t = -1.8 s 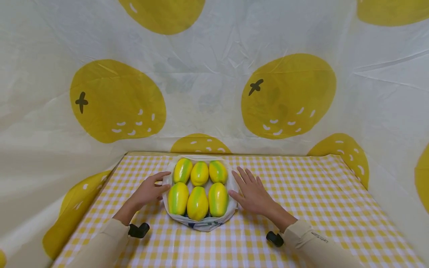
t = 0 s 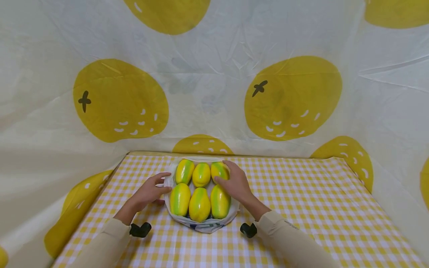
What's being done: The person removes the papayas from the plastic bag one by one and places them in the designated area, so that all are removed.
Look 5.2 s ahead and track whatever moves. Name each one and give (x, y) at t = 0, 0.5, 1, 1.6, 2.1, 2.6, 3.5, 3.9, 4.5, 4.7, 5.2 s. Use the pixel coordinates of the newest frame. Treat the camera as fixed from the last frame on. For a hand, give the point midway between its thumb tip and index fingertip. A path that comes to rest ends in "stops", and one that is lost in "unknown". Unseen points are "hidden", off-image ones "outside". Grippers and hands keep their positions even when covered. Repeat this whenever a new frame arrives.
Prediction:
yellow-green papaya: (220, 173) (220, 173) (220, 174) (220, 173) (219, 170) (220, 167) (227, 165) (231, 164) (238, 164) (241, 164) (248, 164)
right hand: (223, 170) (222, 170) (222, 171) (223, 171) (222, 170) (223, 168) (229, 165) (233, 165) (240, 164) (244, 164) (251, 165)

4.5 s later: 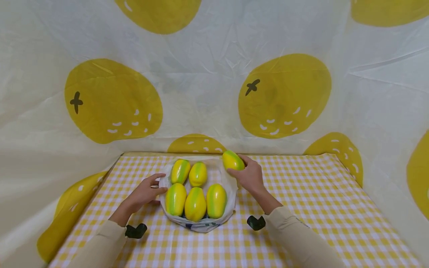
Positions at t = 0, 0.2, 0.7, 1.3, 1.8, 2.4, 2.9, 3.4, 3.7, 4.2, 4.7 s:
yellow-green papaya: (233, 162) (236, 162) (243, 162) (251, 159) (258, 159) (265, 160) (272, 161) (279, 163) (282, 164) (287, 164) (291, 165)
right hand: (235, 162) (239, 162) (246, 163) (255, 160) (261, 160) (269, 160) (276, 161) (284, 163) (286, 163) (291, 164) (295, 165)

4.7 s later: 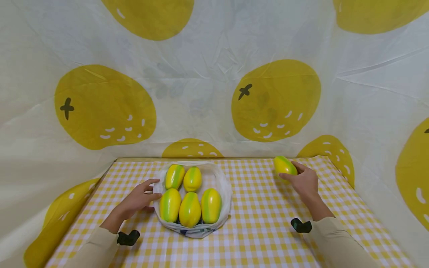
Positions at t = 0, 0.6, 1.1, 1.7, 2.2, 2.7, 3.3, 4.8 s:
yellow-green papaya: (285, 167) (291, 168) (297, 170) (301, 170) (302, 171) (303, 173) stops
right hand: (289, 167) (296, 168) (303, 170) (307, 171) (309, 171) (310, 173) (310, 174) (297, 161)

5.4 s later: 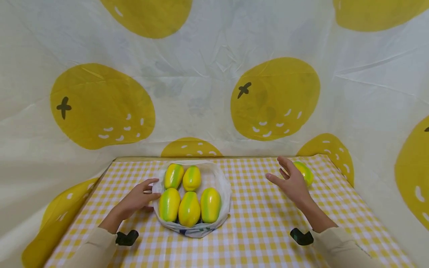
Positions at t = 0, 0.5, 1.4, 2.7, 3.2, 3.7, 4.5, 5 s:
right hand: (278, 165) (265, 172) (246, 183) (216, 194) (212, 196) (210, 201) (209, 203) (211, 198)

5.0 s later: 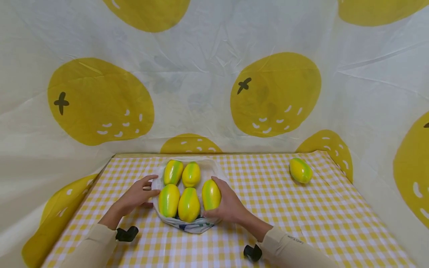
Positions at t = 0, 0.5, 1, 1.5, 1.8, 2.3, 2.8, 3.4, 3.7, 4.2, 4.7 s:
yellow-green papaya: (212, 196) (216, 193) (221, 188) (228, 184) (232, 181) (238, 179) (241, 176) (249, 173) (252, 172) (257, 170) (261, 169)
right hand: (211, 195) (215, 193) (220, 187) (228, 182) (232, 179) (237, 177) (241, 175) (250, 172) (254, 171) (259, 169) (264, 167)

